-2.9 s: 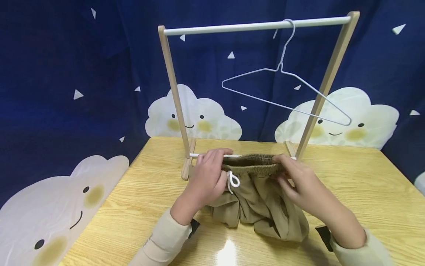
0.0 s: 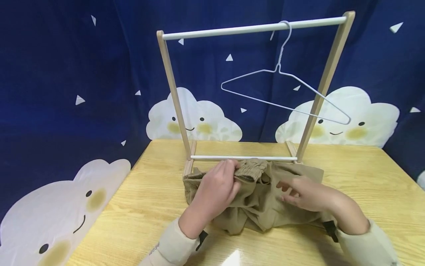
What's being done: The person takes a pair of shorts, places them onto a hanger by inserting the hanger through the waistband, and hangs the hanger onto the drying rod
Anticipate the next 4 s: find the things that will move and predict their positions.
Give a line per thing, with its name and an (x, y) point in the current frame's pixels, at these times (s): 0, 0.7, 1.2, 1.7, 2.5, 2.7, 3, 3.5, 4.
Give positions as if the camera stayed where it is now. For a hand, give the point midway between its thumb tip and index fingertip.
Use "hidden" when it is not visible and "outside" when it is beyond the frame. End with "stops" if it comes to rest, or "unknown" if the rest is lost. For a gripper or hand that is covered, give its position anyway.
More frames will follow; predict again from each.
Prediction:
khaki drawstring shorts: (258, 196) (259, 200) (258, 199) (257, 202) (266, 199) (267, 198) (265, 198) (269, 199) (269, 199)
left hand: (238, 171) (250, 186) (231, 170) (232, 169) (241, 184) (240, 183) (239, 175) (254, 115) (279, 73)

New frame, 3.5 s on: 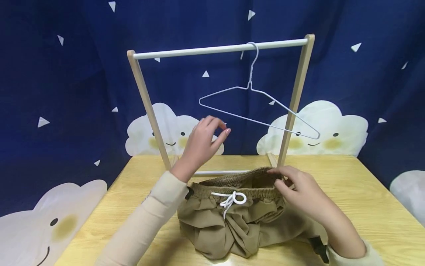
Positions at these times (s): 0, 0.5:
left hand: (229, 130) (252, 88)

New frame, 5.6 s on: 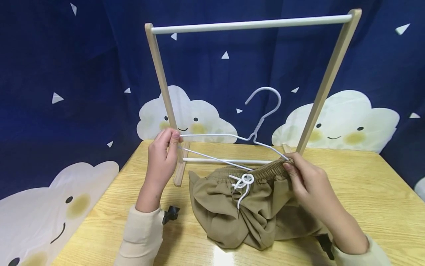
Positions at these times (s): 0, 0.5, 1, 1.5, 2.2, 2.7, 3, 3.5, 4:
khaki drawstring shorts: (252, 203) (258, 205) (260, 204) (266, 207) (256, 193) (252, 191) (253, 193) (254, 196) (251, 197)
white wire hanger: (249, 146) (258, 144) (265, 141) (282, 133) (275, 135) (267, 144) (262, 150) (264, 148) (253, 144)
left hand: (182, 137) (179, 131) (237, 172) (217, 189) (189, 143) (184, 137) (190, 139) (209, 143) (200, 146)
right hand: (285, 163) (293, 159) (298, 156) (314, 149) (310, 152) (303, 160) (300, 163) (299, 159) (303, 159)

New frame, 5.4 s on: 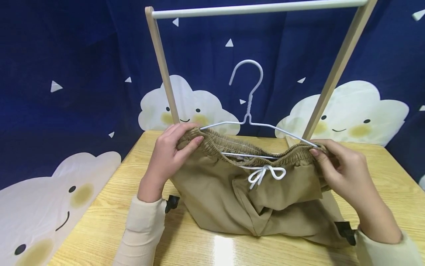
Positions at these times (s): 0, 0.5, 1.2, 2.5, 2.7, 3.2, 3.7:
khaki drawstring shorts: (254, 189) (255, 188) (255, 184) (254, 184) (254, 184) (257, 182) (258, 179)
white wire hanger: (248, 132) (247, 131) (255, 124) (258, 123) (257, 124) (267, 115) (271, 109)
left hand: (202, 133) (196, 134) (187, 130) (186, 128) (187, 130) (187, 129) (176, 121)
right hand: (311, 149) (319, 143) (323, 143) (321, 149) (324, 147) (338, 143) (343, 139)

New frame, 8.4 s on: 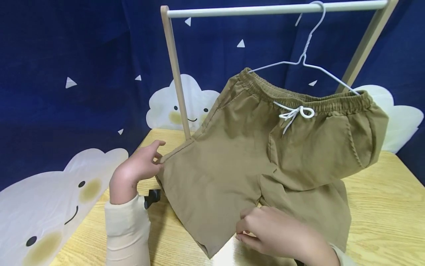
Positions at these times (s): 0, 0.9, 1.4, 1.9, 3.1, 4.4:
left hand: (167, 153) (278, 232) (293, 215) (283, 183) (280, 179) unknown
right hand: (245, 237) (313, 180) (317, 179) (294, 192) (301, 183) unknown

